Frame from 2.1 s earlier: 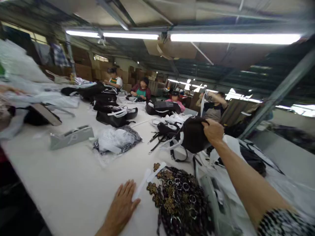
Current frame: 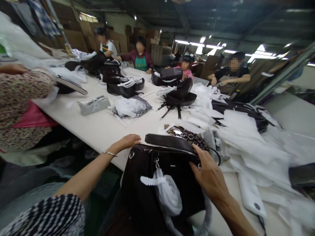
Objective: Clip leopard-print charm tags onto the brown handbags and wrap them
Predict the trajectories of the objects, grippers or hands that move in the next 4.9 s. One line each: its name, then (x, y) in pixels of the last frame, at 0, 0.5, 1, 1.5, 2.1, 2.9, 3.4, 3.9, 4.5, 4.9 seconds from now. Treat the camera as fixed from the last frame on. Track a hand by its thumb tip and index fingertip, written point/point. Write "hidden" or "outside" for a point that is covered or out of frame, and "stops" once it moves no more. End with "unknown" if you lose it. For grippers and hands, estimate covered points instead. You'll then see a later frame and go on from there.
dark brown handbag: (162, 184) (164, 180) (166, 179) (165, 184) (166, 190) (165, 191) (158, 173) (157, 172) (154, 176) (151, 175)
coiled strap in white wrapping: (168, 193) (151, 184) (162, 137) (157, 140) hidden hidden hidden hidden hidden hidden
left hand: (139, 139)/(139, 136) (142, 157)/(147, 151) (144, 154)/(148, 153) (157, 162)/(155, 160) (155, 157)/(154, 156) (156, 157)/(154, 157) (153, 151)/(152, 149) (153, 135)/(153, 140) (156, 159)/(158, 150) (155, 159)/(156, 150)
right hand: (193, 161)/(193, 144) (153, 209)/(145, 179) (170, 138)/(166, 134) (162, 138)/(158, 137) (157, 156)/(159, 156) (168, 161)/(166, 151) (183, 154)/(169, 153) (170, 138)/(168, 138) (172, 157)/(172, 144) (201, 148)/(199, 148)

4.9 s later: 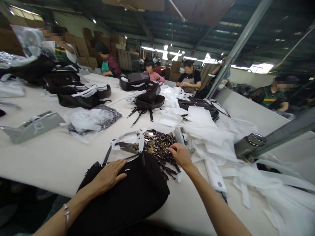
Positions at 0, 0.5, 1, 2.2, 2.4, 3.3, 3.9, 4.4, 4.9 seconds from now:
leopard-print charm tag with metal ring: hidden (172, 148) (155, 165) (140, 177) (140, 175) (140, 174) (136, 181) (134, 195) (142, 194)
left hand: (125, 174)/(127, 162) (125, 174)/(127, 163) (144, 165)/(150, 159) (136, 167)/(135, 175) (134, 165)/(134, 171) (128, 161)/(132, 165) (133, 168)/(131, 175) (133, 169)/(130, 176) (137, 180)/(135, 186)
right hand: (169, 148)/(169, 148) (172, 143)/(171, 146) (164, 152)/(163, 152) (146, 163)/(143, 171) (142, 172)/(142, 171) (138, 166)/(141, 171) (137, 171)/(138, 176) (132, 182)/(137, 174) (140, 182)/(142, 191)

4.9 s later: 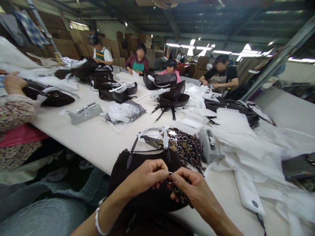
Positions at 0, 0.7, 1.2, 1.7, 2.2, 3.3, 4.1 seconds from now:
leopard-print charm tag with metal ring: (173, 186) (173, 164) (172, 162) (170, 161) (169, 158) (170, 156) (170, 149)
left hand: (169, 172)/(165, 177) (168, 146)/(166, 146) (165, 141)/(162, 142) (165, 145)/(165, 141) (165, 146)/(166, 142) (165, 146)/(165, 143) (166, 146)/(164, 145)
right hand: (172, 174)/(171, 183) (171, 148)/(173, 152) (172, 146)/(172, 148) (172, 145)/(170, 146) (172, 144)/(171, 146) (168, 145)/(168, 148) (170, 152)/(173, 149)

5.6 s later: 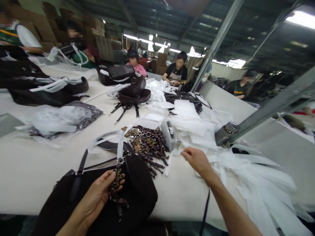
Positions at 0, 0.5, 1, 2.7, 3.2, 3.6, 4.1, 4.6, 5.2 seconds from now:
left hand: (118, 176)/(118, 172) (121, 177)/(118, 173) (119, 173)/(117, 173) (156, 179)/(157, 180) unknown
right hand: (182, 152)/(183, 157) (193, 134)/(192, 133) (192, 130)/(191, 133) (180, 170)/(175, 169) (182, 171)/(179, 170) (180, 174)/(178, 175) (184, 169)/(177, 157) (124, 170)/(123, 169) (130, 160)/(131, 161)

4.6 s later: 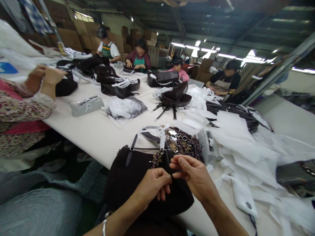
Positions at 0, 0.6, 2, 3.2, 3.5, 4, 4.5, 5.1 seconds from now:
left hand: (173, 176)/(170, 184) (161, 156)/(161, 155) (158, 150)/(159, 156) (161, 156)/(158, 156) (159, 157)/(158, 156) (159, 158)/(157, 155) (159, 156)/(160, 156) (159, 157)/(161, 154)
right hand: (180, 159)/(176, 158) (181, 154)/(178, 155) (168, 155)/(166, 160) (168, 154)/(167, 159) (167, 155)/(167, 161) (167, 154)/(168, 160) (164, 154)/(165, 158) (166, 152)/(160, 151)

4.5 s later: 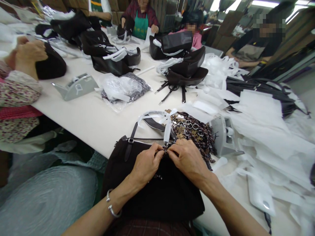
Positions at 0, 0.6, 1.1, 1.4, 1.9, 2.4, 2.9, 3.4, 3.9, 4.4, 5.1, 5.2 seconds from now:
left hand: (163, 152)/(164, 152) (163, 154)/(167, 150) (161, 154)/(163, 154) (166, 154)/(167, 153) (163, 151)/(165, 150) (164, 149)/(164, 151) (160, 149)/(164, 147) (158, 150)/(163, 147) (159, 150)/(163, 146) (158, 150)/(162, 146) (160, 146)/(160, 145) (161, 146)/(161, 143)
right hand: (169, 150)/(171, 155) (173, 149)/(165, 147) (172, 150)/(172, 154) (174, 151)/(170, 148) (174, 150)/(171, 150) (174, 147)/(171, 151) (172, 146)/(171, 150) (170, 148)/(170, 152) (169, 147)/(168, 151) (170, 148)/(169, 153) (166, 149)/(166, 152) (167, 151)/(166, 153)

